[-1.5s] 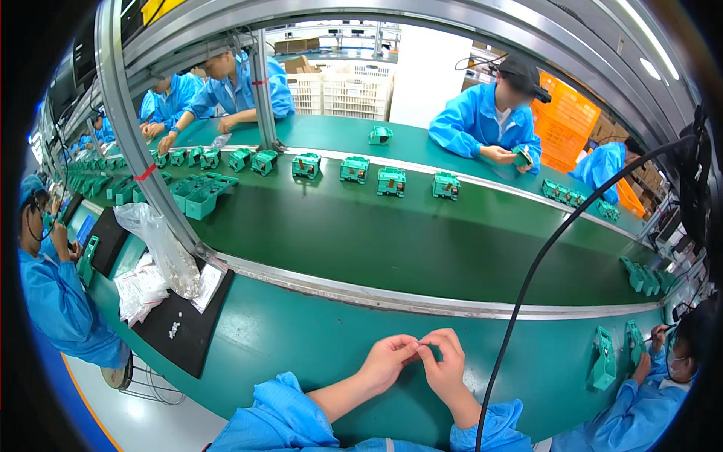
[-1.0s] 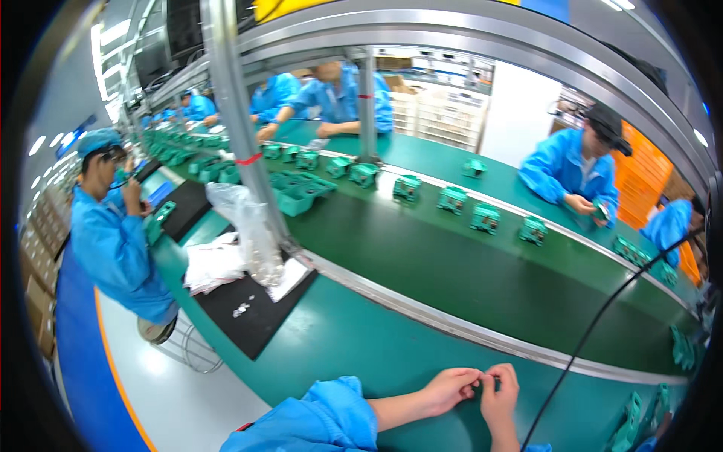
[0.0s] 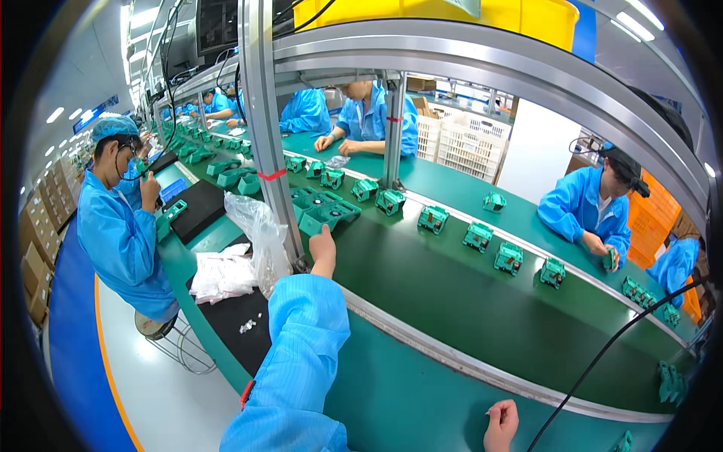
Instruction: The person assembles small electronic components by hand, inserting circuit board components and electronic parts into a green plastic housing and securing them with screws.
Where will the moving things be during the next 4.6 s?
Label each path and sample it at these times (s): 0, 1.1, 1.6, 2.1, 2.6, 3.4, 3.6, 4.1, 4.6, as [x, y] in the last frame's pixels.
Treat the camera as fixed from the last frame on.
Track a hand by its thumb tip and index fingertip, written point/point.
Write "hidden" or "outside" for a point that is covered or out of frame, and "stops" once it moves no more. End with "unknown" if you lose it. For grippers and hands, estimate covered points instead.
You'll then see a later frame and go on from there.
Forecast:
green plastic housing with fan: [329, 215] [463, 448] [468, 449] [466, 447] [464, 450] [575, 434] outside outside outside
left hand: [325, 224]/[331, 239] [442, 425]/[453, 430] [451, 434]/[463, 440] [448, 434]/[461, 439] [448, 430]/[461, 437] [427, 394]/[437, 390] [429, 384]/[433, 389] [420, 396]/[423, 401] [419, 426]/[429, 427]
right hand: [497, 408]/[495, 412] [498, 437]/[503, 435] [485, 446]/[489, 444] [484, 441]/[487, 435] [481, 445]/[484, 436] outside outside outside/[591, 447] [399, 443]/[410, 434]

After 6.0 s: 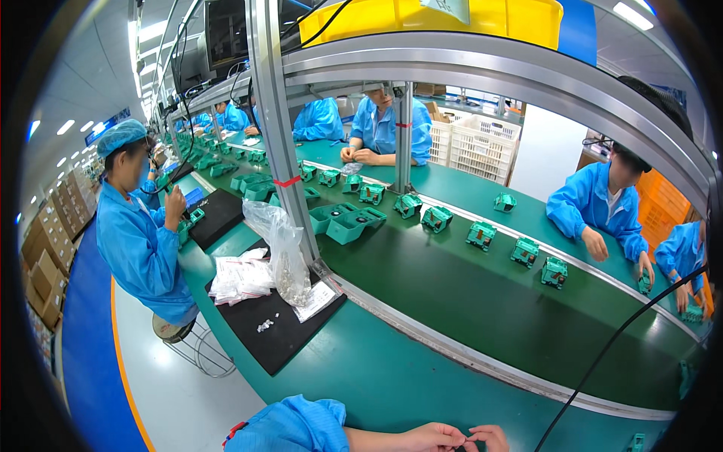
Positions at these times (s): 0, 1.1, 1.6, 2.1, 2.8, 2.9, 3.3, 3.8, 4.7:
green plastic housing with fan: [354, 224] [354, 224] [404, 299] [454, 372] [468, 436] [469, 436] [474, 442] [468, 440] hidden
left hand: [459, 440]/[462, 441] [404, 300]/[409, 298] [433, 237]/[443, 237] [421, 325]/[424, 326] outside outside outside outside [441, 405]/[437, 427]
right hand: [471, 443]/[474, 440] [470, 422]/[472, 422] [462, 416]/[464, 416] [493, 413]/[492, 414] [489, 433]/[493, 432] [489, 433]/[493, 432] [488, 431]/[492, 433] [504, 428]/[500, 421] [553, 431]/[562, 421]

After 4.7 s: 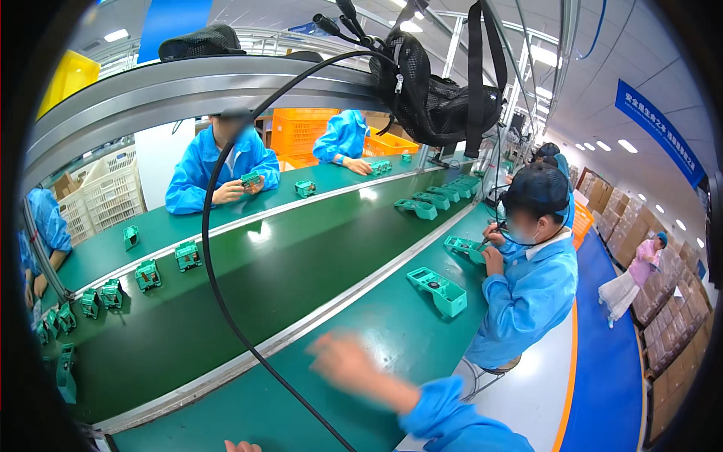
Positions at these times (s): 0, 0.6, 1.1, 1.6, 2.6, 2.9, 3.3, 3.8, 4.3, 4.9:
green plastic housing with fan: [66, 373] [66, 373] [66, 373] [66, 373] [70, 382] [101, 354] [250, 434] [246, 449] [244, 451] outside
left hand: [229, 439]/outside [241, 430]/[254, 426] [250, 427]/[253, 425] [253, 429]/[257, 427] [77, 381]/[71, 375] [87, 366]/[84, 358] [245, 427]/[256, 421] [264, 430]/[272, 423] [268, 431]/[275, 424] [269, 431]/[275, 428]
right hand: [319, 364]/[314, 351] [254, 449]/[251, 444] [252, 427]/[250, 423] [248, 423]/[247, 421] [231, 426]/[233, 424] [240, 415]/[242, 413] [282, 406]/[281, 402] [298, 413]/[298, 411] stops

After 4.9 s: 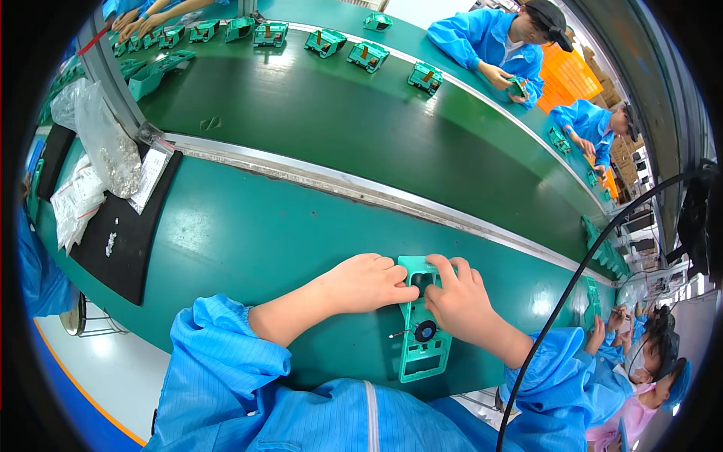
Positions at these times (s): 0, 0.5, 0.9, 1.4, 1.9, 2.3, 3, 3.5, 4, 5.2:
green plastic housing with fan: [424, 320] [443, 321] [563, 295] [599, 323] [599, 323] hidden hidden hidden hidden hidden
green plastic housing with fan: [156, 75] [156, 75] [156, 75] [156, 75] [156, 75] [156, 75] [156, 75] [176, 69] [227, 60] [382, 247]
left hand: [393, 292]/[404, 295] [388, 289]/[405, 291] [343, 236]/[350, 245] [334, 262]/[345, 270] [360, 275]/[375, 279] [381, 278]/[391, 279] [369, 264]/[380, 271] [182, 87]/[180, 83] [206, 70]/[213, 67] [313, 200]/[324, 182]
right hand: [434, 304]/[437, 299] [463, 300]/[454, 295] [533, 322]/[538, 321] [441, 289]/[447, 277] [371, 305]/[376, 295] [396, 288]/[396, 282] [405, 275]/[407, 273] [395, 269]/[396, 270] [388, 268]/[388, 268] [418, 272]/[417, 270]

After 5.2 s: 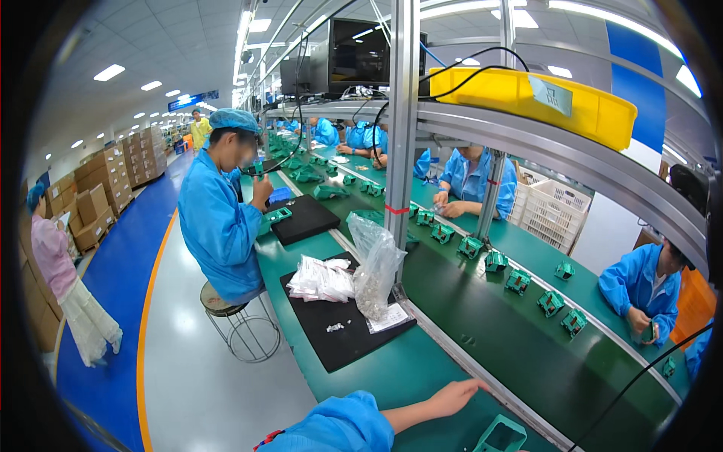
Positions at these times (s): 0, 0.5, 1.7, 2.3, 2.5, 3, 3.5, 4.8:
green plastic housing with fan: [499, 436] [498, 440] outside outside outside outside outside hidden
green plastic housing with fan: hidden hidden [421, 256] [421, 256] [421, 256] [421, 256] hidden [396, 237]
left hand: [477, 391]/[489, 383] [425, 336]/[432, 330] [485, 445]/[469, 451] outside outside outside outside [411, 236]/[412, 231]
right hand: outside outside outside outside outside [500, 451]/[505, 448] outside/[510, 446] outside

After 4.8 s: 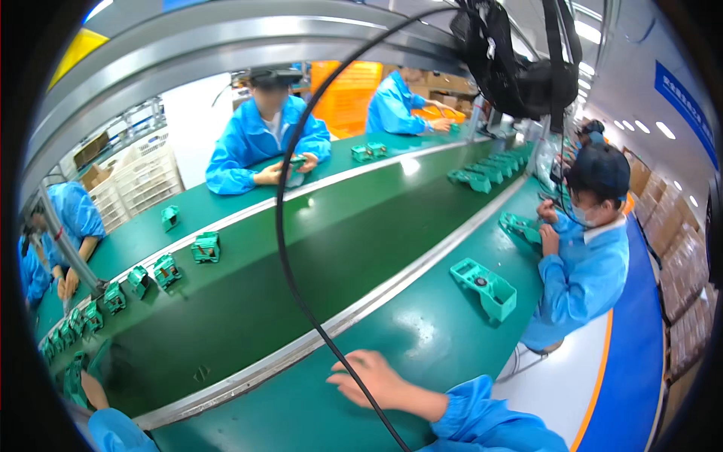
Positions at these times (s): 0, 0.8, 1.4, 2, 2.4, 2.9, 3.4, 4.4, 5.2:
green plastic housing with fan: [79, 376] [299, 428] [288, 426] [288, 426] [288, 426] [304, 421] [307, 416] [380, 364] [460, 298]
left hand: [80, 360]/[77, 355] [308, 397]/[311, 394] [330, 403]/[345, 405] [350, 422]/[357, 419] [359, 432]/[368, 425] [374, 428]/[389, 421] [381, 427]/[396, 423] [336, 446]/[349, 449] [303, 435]/outside
right hand: [347, 387]/[338, 379] [336, 368]/[327, 342] [344, 430]/[332, 423] [353, 418]/[349, 414] [369, 428]/[367, 425] [339, 393]/[339, 389] [337, 389]/[339, 385] [424, 370]/[420, 365] [468, 321]/[472, 315]

